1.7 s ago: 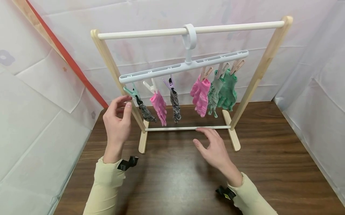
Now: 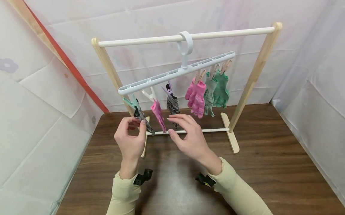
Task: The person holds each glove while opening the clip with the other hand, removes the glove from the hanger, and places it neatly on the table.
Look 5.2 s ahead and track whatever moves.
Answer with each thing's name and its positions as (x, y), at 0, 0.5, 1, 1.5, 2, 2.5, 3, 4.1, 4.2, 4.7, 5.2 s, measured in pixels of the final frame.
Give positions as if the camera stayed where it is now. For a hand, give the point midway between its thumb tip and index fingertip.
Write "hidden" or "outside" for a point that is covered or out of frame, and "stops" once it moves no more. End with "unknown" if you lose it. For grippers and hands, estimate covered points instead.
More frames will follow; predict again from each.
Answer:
gray striped glove: (143, 118) (142, 120) (141, 119) (139, 128) (139, 131) (138, 132) (139, 136) (141, 152) (141, 153) (141, 160) (140, 161)
left hand: (136, 121) (137, 120) (140, 124) (139, 126) (139, 127) (136, 127) (132, 127) (131, 140) (131, 141) (130, 144) (128, 143)
right hand: (163, 125) (145, 116) (136, 110) (130, 109) (129, 108) (130, 110) (130, 110) (129, 110) stops

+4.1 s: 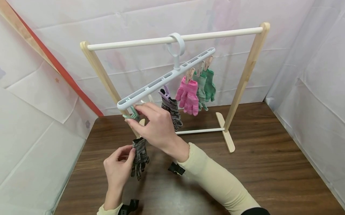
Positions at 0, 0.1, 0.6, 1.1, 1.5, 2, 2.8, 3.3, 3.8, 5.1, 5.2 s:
gray striped glove: (140, 158) (140, 158) (140, 170) (137, 172) (135, 171) (134, 169) (120, 170) stops
pink glove: (151, 118) (151, 118) (151, 118) (151, 118) (151, 118) (151, 118) (151, 118) (151, 118) (151, 118) (146, 126) (146, 125)
left hand: (128, 148) (128, 149) (126, 153) (125, 153) (124, 150) (124, 150) (122, 146) (127, 143) (137, 137) (148, 119) (148, 120)
right hand: (124, 114) (124, 114) (123, 114) (122, 114) (122, 113) (122, 112) (126, 111) (138, 106) (145, 101) (141, 96) (141, 96)

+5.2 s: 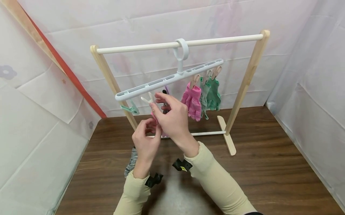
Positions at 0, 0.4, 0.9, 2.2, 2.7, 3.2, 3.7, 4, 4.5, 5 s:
pink glove: (157, 124) (163, 133) (164, 137) (158, 133) (156, 136) (159, 147) (157, 154) (155, 158) (156, 161) (157, 162)
left hand: (152, 122) (153, 127) (155, 129) (147, 129) (146, 134) (149, 144) (147, 147) (144, 148) (142, 152) (141, 153)

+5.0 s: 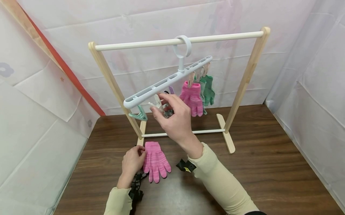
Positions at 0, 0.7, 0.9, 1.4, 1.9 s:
left hand: (140, 152) (140, 147) (142, 145) (148, 138) (158, 128)
right hand: (149, 101) (148, 103) (150, 103) (159, 101) (180, 98)

